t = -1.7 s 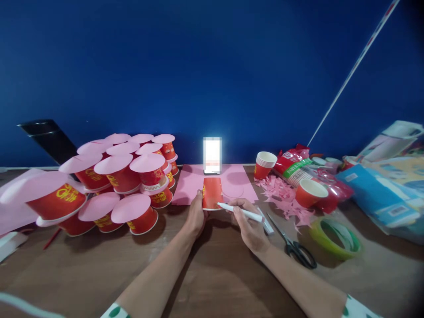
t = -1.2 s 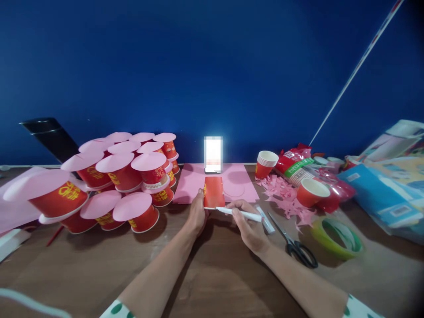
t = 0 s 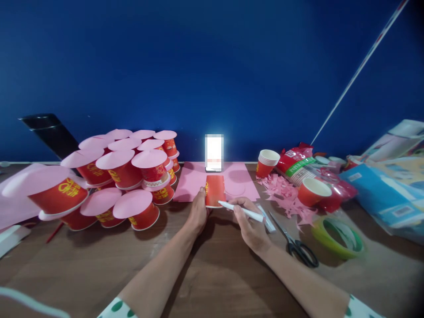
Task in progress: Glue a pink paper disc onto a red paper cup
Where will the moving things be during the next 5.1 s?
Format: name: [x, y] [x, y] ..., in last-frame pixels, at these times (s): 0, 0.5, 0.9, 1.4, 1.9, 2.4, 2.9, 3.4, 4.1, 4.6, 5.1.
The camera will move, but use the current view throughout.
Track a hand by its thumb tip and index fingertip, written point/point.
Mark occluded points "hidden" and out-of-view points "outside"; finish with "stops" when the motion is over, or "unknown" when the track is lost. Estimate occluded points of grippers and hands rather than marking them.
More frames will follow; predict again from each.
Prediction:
white glue pen: [242, 210] [240, 212] [243, 212] [247, 206] [241, 215] [231, 219] [233, 217] [235, 224] [237, 218] stops
right hand: [235, 206]/[229, 207] [234, 206]/[230, 210] [236, 205]/[231, 210] [242, 201]/[236, 200] [233, 214]/[229, 203] [227, 218]/[221, 206] [229, 217]/[223, 206] [230, 221]/[224, 210] [232, 216]/[226, 208] stops

